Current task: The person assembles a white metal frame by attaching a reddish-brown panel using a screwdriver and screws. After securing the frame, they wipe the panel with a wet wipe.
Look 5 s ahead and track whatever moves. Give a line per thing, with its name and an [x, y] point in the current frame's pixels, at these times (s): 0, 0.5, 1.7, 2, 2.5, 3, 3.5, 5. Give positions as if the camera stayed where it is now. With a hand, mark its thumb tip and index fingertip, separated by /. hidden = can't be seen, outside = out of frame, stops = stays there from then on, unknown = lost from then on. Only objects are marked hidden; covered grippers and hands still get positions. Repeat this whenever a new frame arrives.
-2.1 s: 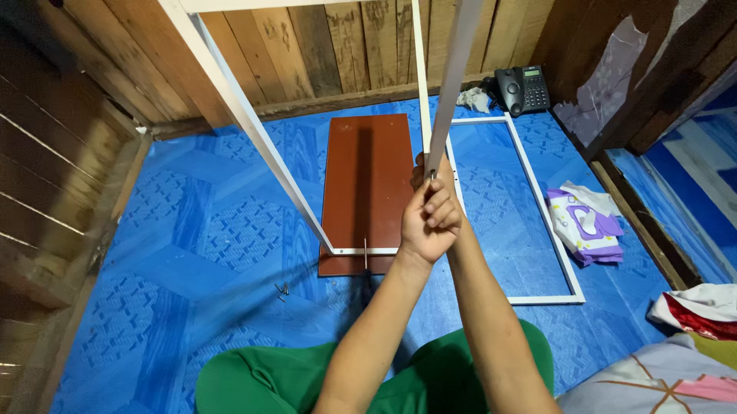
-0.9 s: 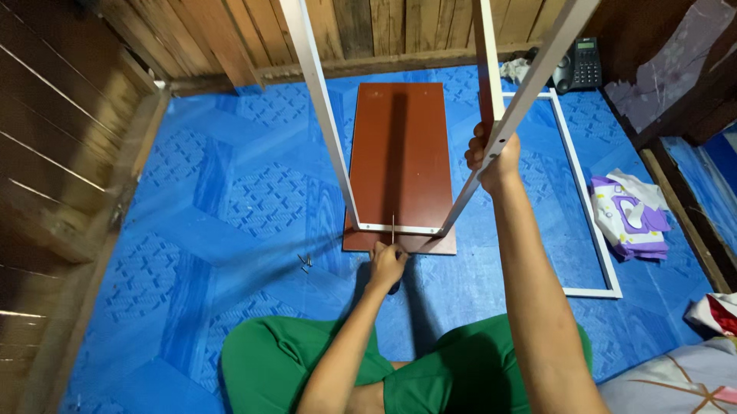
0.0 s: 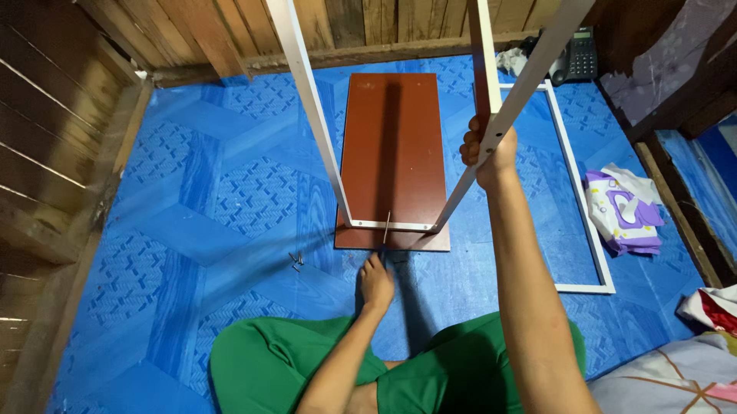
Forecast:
blue and black screwdriver: [383, 247] [427, 213] [482, 249] [503, 252] [536, 276] [516, 274] [431, 122] [480, 78]
reddish-brown panel with white edge: [484, 58] [485, 51] [483, 47] [484, 45] [472, 42] [493, 37] [482, 31] [492, 25]
white rectangular metal frame: [519, 93] [517, 92] [514, 86] [515, 85] [514, 82] stops
left hand: [392, 269]/[375, 250] [424, 234]/[411, 217] [452, 263]/[442, 241] [497, 286]/[472, 254] [469, 278]/[482, 254] [475, 277]/[472, 262] [447, 124]/[433, 138] [486, 83]/[474, 110]
right hand: [489, 116]/[477, 130] [489, 113]/[479, 132] [485, 114]/[473, 130] [486, 113]/[474, 131] [482, 116]/[475, 132] [480, 121]/[475, 134] [475, 125]/[472, 139] [520, 107]/[469, 131]

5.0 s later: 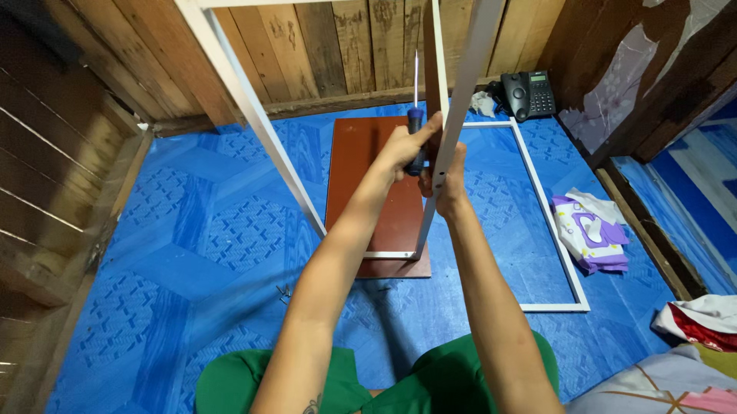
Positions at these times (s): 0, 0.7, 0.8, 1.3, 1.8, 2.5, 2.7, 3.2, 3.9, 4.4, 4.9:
blue and black screwdriver: [415, 115] [403, 236] [413, 249] [417, 247] [415, 247] [429, 249] stops
left hand: [436, 120]/[430, 143] [410, 272]/[394, 241] [415, 281]/[399, 246] [421, 284]/[407, 247] [420, 282]/[407, 246] [410, 264]/[433, 255] [417, 264]/[414, 253] [430, 269]/[431, 249] [441, 278]/[420, 259] [418, 268]/[434, 267] [446, 281]/[420, 264]

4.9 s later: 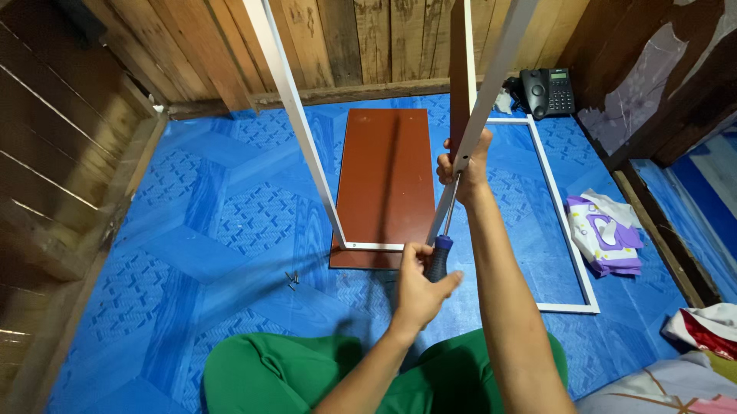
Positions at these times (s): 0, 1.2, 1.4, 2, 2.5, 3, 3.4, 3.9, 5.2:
left hand: [461, 274]/[435, 256] [442, 255]/[442, 250] [462, 275]/[432, 250] [437, 256]/[456, 254] [463, 262]/[457, 250] [451, 260]/[456, 264] [427, 249]/[451, 252] [457, 273]/[439, 253] [436, 302]/[444, 290]

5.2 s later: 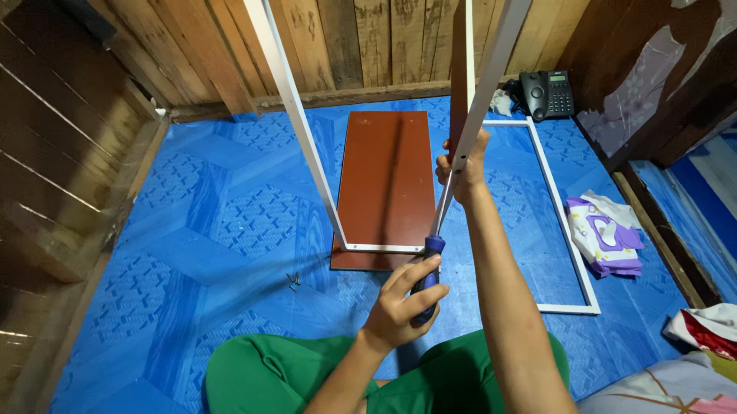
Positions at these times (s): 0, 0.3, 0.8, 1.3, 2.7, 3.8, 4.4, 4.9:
blue and black screwdriver: [434, 244] [441, 242] [438, 238] [439, 236] [441, 240] [432, 238] [451, 246] [450, 242]
left hand: [437, 300]/[444, 288] [439, 297]/[449, 283] [443, 283]/[441, 264] [422, 258]/[437, 259] [433, 275]/[435, 273] [406, 255]/[429, 260] [440, 267]/[453, 270] [456, 274]/[445, 269]

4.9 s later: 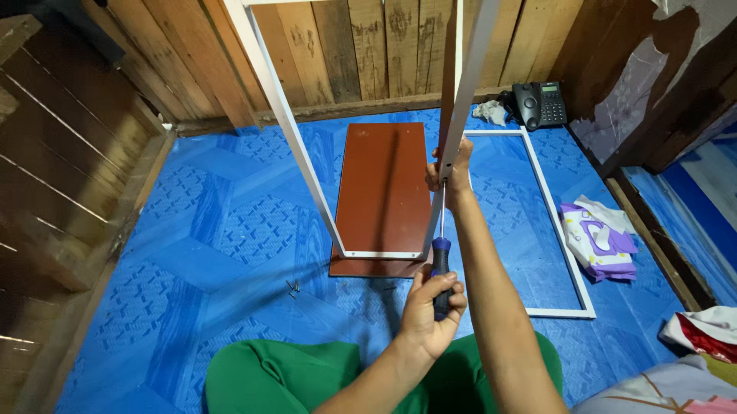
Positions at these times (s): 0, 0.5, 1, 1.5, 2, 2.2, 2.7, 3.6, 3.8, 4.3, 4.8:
left hand: [447, 275]/[437, 271] [423, 261]/[441, 262] [444, 275]/[436, 272] [426, 268]/[433, 269] [413, 264]/[436, 277] [437, 283]/[434, 273] [424, 271]/[453, 282] [432, 282]/[445, 287] [417, 275]/[450, 289] [417, 273]/[444, 287] [420, 278]/[447, 288]

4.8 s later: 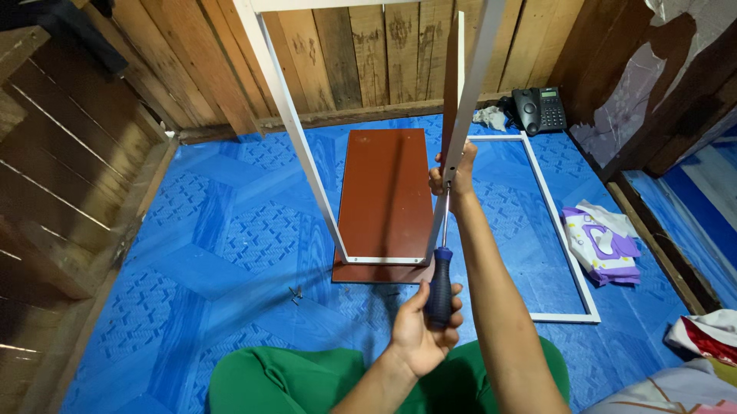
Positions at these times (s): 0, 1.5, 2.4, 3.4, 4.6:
blue and black screwdriver: [443, 255] [405, 256] [417, 254] [430, 268] [430, 268]
reddish-brown panel with white edge: [454, 87] [454, 118] [453, 115] [454, 86] [451, 86]
white rectangular metal frame: [463, 121] [471, 135] [469, 134] [463, 125] [459, 124]
left hand: [423, 281]/[450, 291] [412, 275]/[399, 268] [424, 285]/[399, 257] [443, 216]/[423, 193] [445, 186]/[445, 197]

